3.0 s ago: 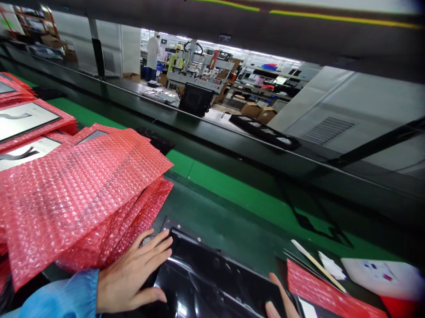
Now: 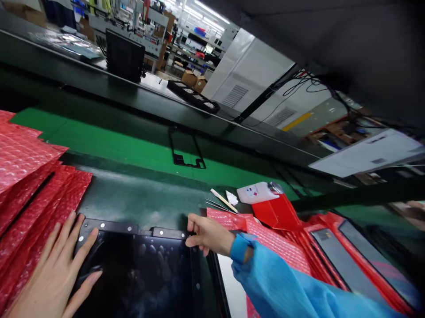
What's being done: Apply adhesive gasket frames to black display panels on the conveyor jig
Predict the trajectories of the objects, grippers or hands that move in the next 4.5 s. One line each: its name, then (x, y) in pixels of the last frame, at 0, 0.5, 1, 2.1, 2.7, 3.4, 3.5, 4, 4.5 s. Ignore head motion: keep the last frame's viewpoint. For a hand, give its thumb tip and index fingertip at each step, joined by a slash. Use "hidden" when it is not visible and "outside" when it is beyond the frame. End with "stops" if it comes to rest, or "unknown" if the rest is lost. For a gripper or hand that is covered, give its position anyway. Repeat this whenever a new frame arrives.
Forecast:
black display panel: (136, 276) (138, 270) (138, 267) (142, 257) (131, 298) (127, 291) stops
left hand: (100, 271)/(97, 229) (96, 270)/(98, 231) (101, 266)/(102, 228) (97, 264)/(99, 226) (74, 304)/(84, 258) outside/(79, 270) outside/(79, 268) (60, 305)/(75, 264) (66, 303)/(79, 261)
right hand: (184, 243)/(190, 230) (186, 245)/(190, 230) (185, 242)/(192, 230) (183, 236)/(191, 234) (205, 311)/(201, 267) outside/(198, 268) outside/(198, 271) outside/(197, 267) (192, 313)/(197, 275)

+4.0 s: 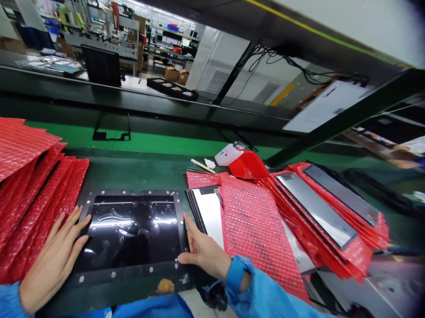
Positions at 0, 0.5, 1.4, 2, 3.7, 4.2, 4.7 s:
black display panel: (131, 231) (129, 231) (126, 237) (133, 233) (111, 129) stops
thin black gasket frame: (113, 126) (113, 126) (113, 126) (113, 126) (113, 126) (119, 111) (129, 85)
left hand: (85, 241)/(90, 216) (89, 239)/(93, 216) (82, 269)/(94, 219) (89, 252)/(92, 223) (92, 121)/(86, 118) unknown
right hand: (180, 259)/(183, 213) (180, 237)/(184, 217) (164, 210)/(164, 195) (170, 204)/(171, 186) unknown

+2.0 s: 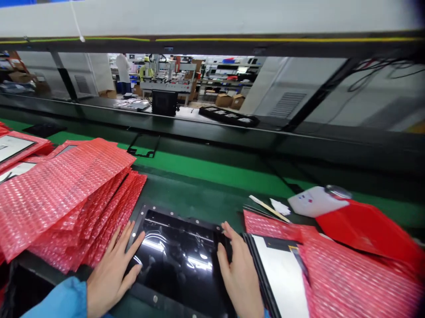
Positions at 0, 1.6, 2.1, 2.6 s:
black display panel: (181, 261) (177, 156) stops
thin black gasket frame: (144, 144) (144, 144) (165, 137) (201, 125)
left hand: (136, 260)/(143, 233) (155, 144)/(150, 142) unknown

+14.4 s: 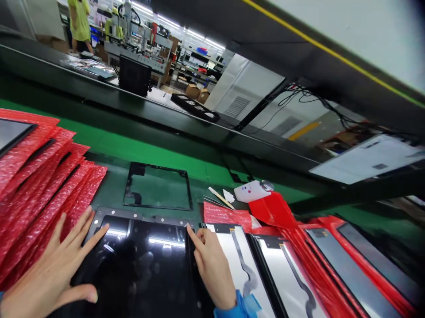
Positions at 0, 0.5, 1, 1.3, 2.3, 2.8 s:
black display panel: (136, 269) (143, 251) (133, 269) (132, 269) (128, 277) (131, 268)
right hand: (202, 246)/(188, 226) (195, 244)/(183, 222) (193, 264)/(172, 243) (193, 225)/(187, 217) (184, 259)/(187, 246) (183, 262)/(187, 245)

